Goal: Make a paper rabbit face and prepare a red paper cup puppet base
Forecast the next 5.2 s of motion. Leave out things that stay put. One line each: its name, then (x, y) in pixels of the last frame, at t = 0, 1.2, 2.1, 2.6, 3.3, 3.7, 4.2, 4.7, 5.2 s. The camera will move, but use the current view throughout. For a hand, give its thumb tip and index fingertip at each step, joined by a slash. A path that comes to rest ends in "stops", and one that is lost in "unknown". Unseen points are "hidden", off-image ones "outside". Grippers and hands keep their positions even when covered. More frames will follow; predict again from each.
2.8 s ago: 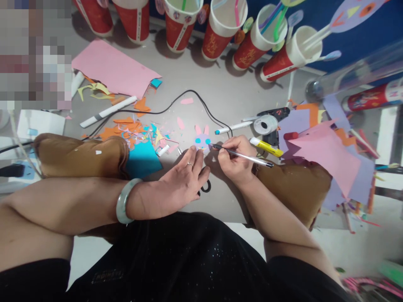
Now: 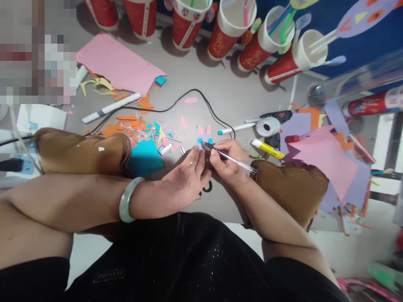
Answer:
clear pen with black grip: (230, 159) (242, 157) (241, 157) (242, 157) (242, 157) (239, 169) (231, 166) (227, 161) (227, 161)
right hand: (212, 150)/(214, 149) (222, 148)/(226, 149) (221, 149)/(224, 149) (221, 148)/(225, 149) (221, 148)/(226, 149) (218, 160)/(221, 160) (212, 156)/(215, 156) (209, 153)/(212, 152) (209, 153)/(211, 151)

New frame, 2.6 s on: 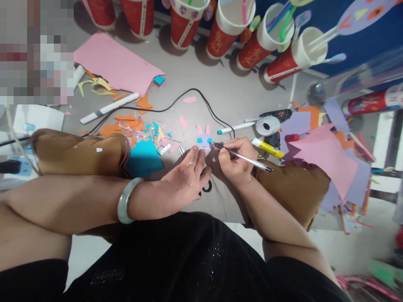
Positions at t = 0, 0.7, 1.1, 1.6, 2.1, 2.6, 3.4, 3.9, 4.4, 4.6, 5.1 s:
clear pen with black grip: (242, 157) (241, 156) (239, 169) (231, 166) (227, 161) (227, 161) (228, 160) (229, 161) (234, 175) (246, 164) (245, 167)
right hand: (220, 148)/(224, 148) (221, 148)/(226, 148) (217, 160)/(220, 160) (211, 156)/(214, 156) (208, 153)/(211, 151) (208, 153)/(210, 151) (209, 153)/(212, 152) (211, 152)/(214, 152) (215, 163)/(218, 165) (223, 152)/(228, 153) (221, 155)/(227, 156)

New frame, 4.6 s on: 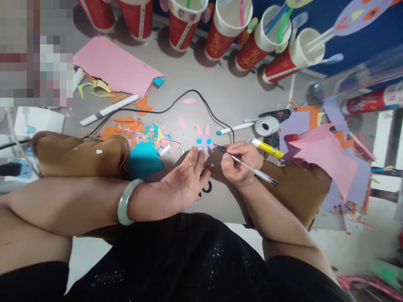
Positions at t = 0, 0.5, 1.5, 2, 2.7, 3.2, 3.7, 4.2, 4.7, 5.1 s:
clear pen with black grip: (245, 164) (244, 167) (231, 162) (227, 159) stops
right hand: (222, 152)/(227, 154) (221, 155)/(226, 157) (212, 153)/(215, 152) (208, 152)/(212, 150) stops

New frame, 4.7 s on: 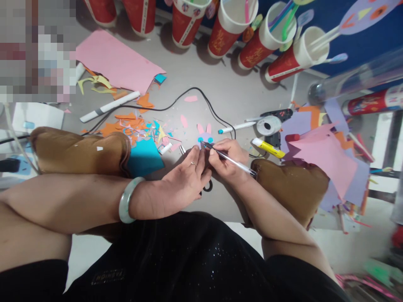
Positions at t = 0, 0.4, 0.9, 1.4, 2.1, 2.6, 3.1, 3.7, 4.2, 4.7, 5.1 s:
clear pen with black grip: (229, 159) (229, 159) (234, 163) (231, 161) (243, 159) stops
right hand: (211, 151)/(213, 149) (210, 151)/(213, 149) (213, 153)/(216, 153) (212, 152)/(215, 152) (222, 149)/(226, 151) stops

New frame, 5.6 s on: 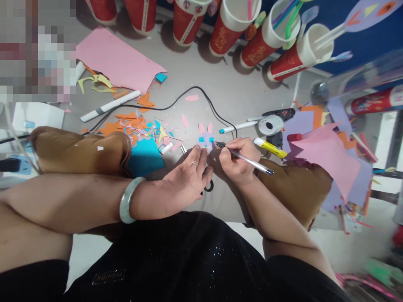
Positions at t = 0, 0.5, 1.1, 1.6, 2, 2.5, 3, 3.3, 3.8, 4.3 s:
clear pen with black grip: (243, 158) (243, 158) (242, 158) (243, 158) (243, 157) (243, 158) (265, 159) (237, 187) (238, 177) (249, 156)
right hand: (222, 148)/(227, 148) (221, 147)/(226, 148) (221, 148)/(226, 148) (221, 148)/(225, 149) (221, 147)/(225, 148) (221, 147)/(226, 149) (241, 146)/(246, 148) (217, 172)/(221, 177) (219, 162)/(222, 167) (227, 145)/(231, 147)

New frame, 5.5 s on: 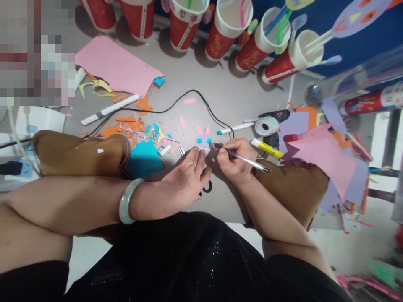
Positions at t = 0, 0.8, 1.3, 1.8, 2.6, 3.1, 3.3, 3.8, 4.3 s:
clear pen with black grip: (241, 157) (241, 157) (242, 157) (240, 156) (241, 157) (244, 159) (242, 158) (227, 161) (227, 159)
right hand: (220, 148)/(224, 149) (220, 148)/(225, 149) (219, 147)/(225, 149) (219, 148)/(224, 149) (220, 148)/(225, 149) (223, 148)/(227, 149) (222, 148)/(227, 149) (210, 153)/(212, 152) (209, 151)/(212, 149)

